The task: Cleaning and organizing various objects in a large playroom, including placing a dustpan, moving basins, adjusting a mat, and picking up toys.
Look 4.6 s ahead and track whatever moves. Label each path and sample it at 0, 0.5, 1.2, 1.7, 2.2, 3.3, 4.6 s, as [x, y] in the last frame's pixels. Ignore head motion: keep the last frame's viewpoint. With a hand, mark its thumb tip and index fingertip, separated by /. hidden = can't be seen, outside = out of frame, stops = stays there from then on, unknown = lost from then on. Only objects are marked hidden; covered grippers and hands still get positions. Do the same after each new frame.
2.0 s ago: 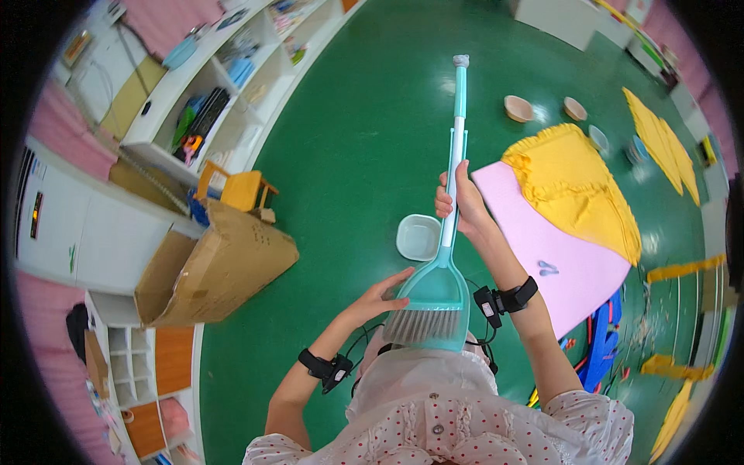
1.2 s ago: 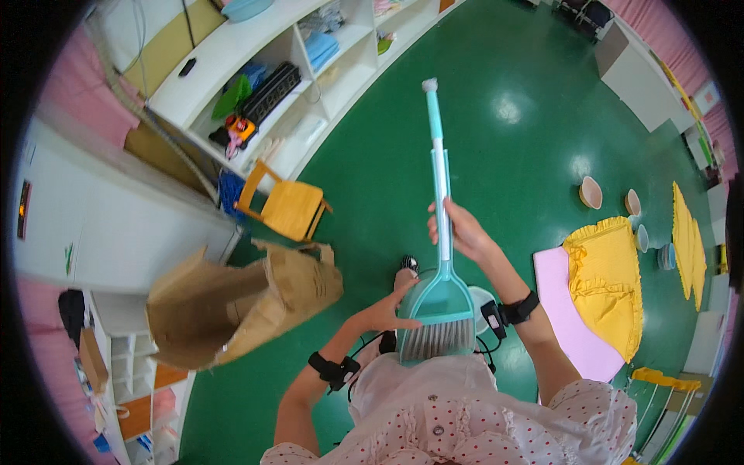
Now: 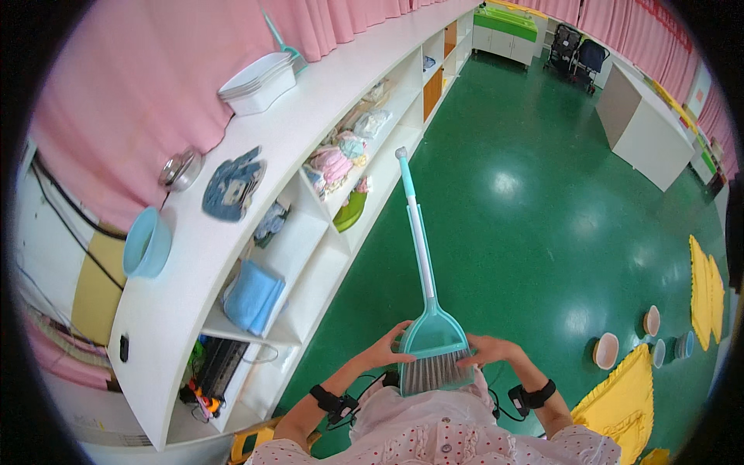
teal dustpan and broom set: [434, 329] [441, 160] [413, 40] [366, 5] [323, 27] [321, 27] [390, 17]
left hand: [414, 361]/[412, 323] [435, 208]/[420, 188] [415, 91]/[405, 82] [370, 75]/[358, 76] [368, 77]/[356, 76] [364, 75]/[354, 73] [493, 167]/[497, 180]
right hand: [458, 365]/[455, 342] [464, 204]/[461, 204] [412, 59]/[407, 59] [351, 11]/[345, 9] [302, 35]/[299, 34] [321, 49]/[314, 38] [454, 132]/[467, 145]

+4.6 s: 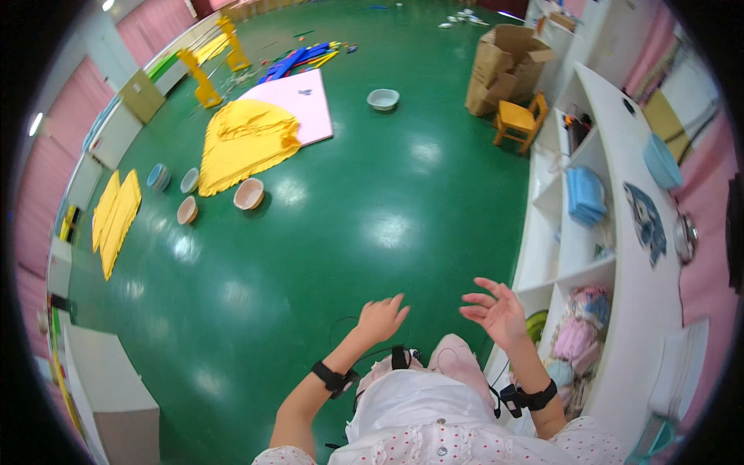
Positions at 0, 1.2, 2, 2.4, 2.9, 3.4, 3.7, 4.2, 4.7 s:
light blue basin: [382, 100] [382, 100] [382, 100] [382, 100] [382, 100] [382, 100] [384, 104] [346, 80] [328, 84]
left hand: [406, 312]/[401, 297] [279, 150]/[276, 149] [322, 64]/[320, 64] [325, 65]/[323, 66] [369, 76]/[367, 78] [383, 109]/[375, 114] [376, 112]/[372, 118] [340, 85]/[340, 89] [327, 85]/[327, 90]
right hand: [505, 284]/[477, 280] [358, 105]/[359, 109] [386, 62]/[388, 64] [386, 61]/[387, 64] [411, 59]/[411, 62] [388, 90]/[386, 91] [390, 96]/[391, 96] [345, 75]/[345, 76] [321, 83]/[320, 88]

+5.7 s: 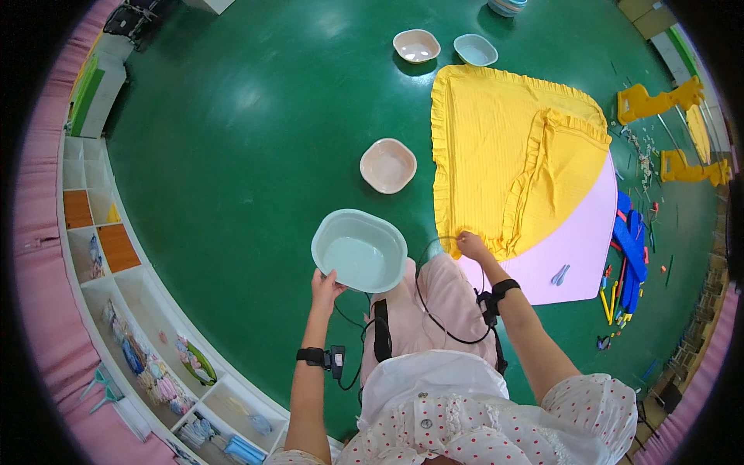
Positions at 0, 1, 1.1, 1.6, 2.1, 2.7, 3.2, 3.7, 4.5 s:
light blue basin: [359, 250] [401, 170] [399, 170] [390, 178] [384, 169] [398, 89] [422, 65] [422, 67] [441, 76]
left hand: [335, 272]/[332, 265] [373, 174]/[373, 173] [374, 174]/[373, 174] [371, 179]/[359, 183] [353, 154]/[349, 154] [369, 69]/[364, 70] [400, 35]/[391, 39] [406, 48]/[394, 52] [427, 44]/[422, 51]
right hand: [464, 244]/[467, 245] [427, 144]/[428, 143] [424, 145]/[425, 143] [410, 160]/[412, 152] [412, 142]/[418, 140] [428, 73]/[431, 74] [445, 43]/[450, 46] [446, 45]/[448, 41] [467, 48]/[470, 50]

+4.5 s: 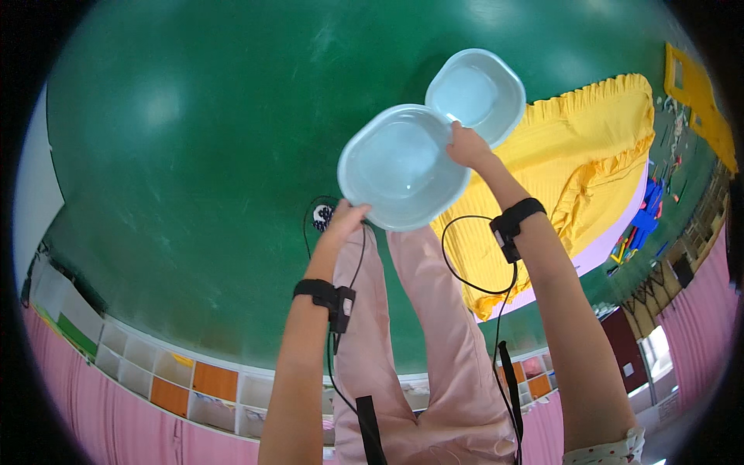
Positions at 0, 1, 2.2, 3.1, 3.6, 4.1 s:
light blue basin: [405, 166] [427, 134] [515, 60] hidden hidden hidden
left hand: [369, 204]/[362, 199] [389, 143]/[385, 140] unknown
right hand: [452, 144]/[455, 130] [488, 108]/[491, 100] unknown

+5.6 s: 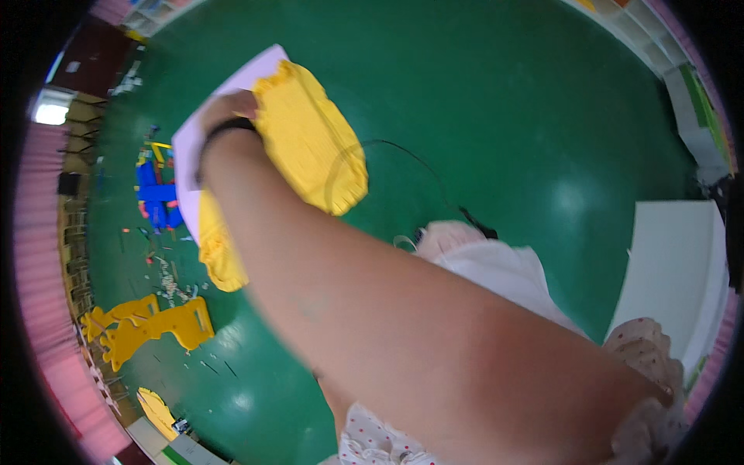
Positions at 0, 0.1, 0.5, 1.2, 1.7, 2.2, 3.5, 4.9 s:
left hand: [265, 236]/[264, 229] [239, 146]/[241, 139] [263, 226]/[265, 224] [266, 116]/[263, 122] [262, 81]/[261, 89] [245, 53]/[243, 61] [215, 48]/[219, 50] [197, 92]/[203, 93]
right hand: [213, 124]/[223, 125] [200, 125]/[211, 126] [199, 79]/[210, 80] [499, 60]/[502, 65] outside outside [204, 1]/outside [143, 168]/[143, 171]

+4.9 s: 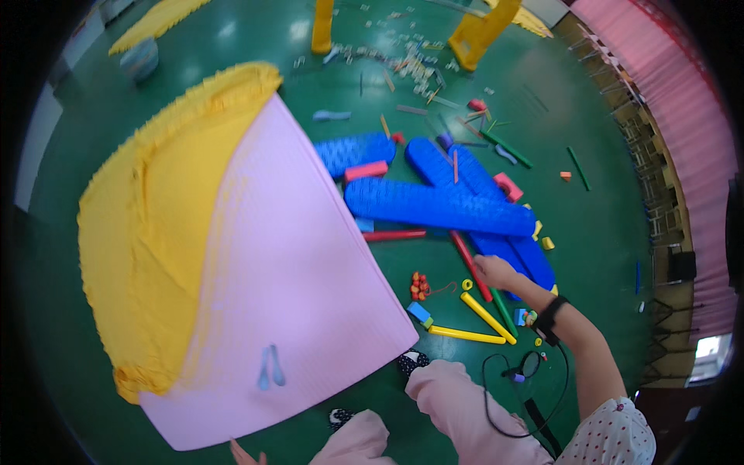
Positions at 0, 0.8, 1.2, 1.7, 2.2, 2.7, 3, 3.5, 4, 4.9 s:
pink mat with yellow cover: [273, 267] [273, 295] [189, 301] [229, 312] [224, 314] [199, 323] [200, 346] [212, 369] [205, 391] [212, 392]
pair of blue plastic spoons: [271, 367] [271, 367] [271, 367] [271, 367] [271, 367] [271, 367] [271, 367] [271, 367] [271, 367] [196, 416]
left hand: [262, 451]/[236, 436] [278, 391]/[242, 376] [247, 406]/[229, 397] [238, 388]/[219, 380] [262, 393]/[247, 374] [230, 383]/[224, 372] [263, 421]/[257, 413] [279, 396]/[270, 388] [278, 445]/[264, 438] [203, 397]/[190, 399]
right hand: [480, 275]/[479, 269] [341, 315]/[331, 291] [242, 398]/[229, 392] [287, 294]/[285, 275] [308, 313]/[303, 280] [258, 320]/[233, 297] [265, 353]/[235, 350] [291, 309]/[274, 299] [276, 341]/[258, 348] [274, 342]/[258, 353]

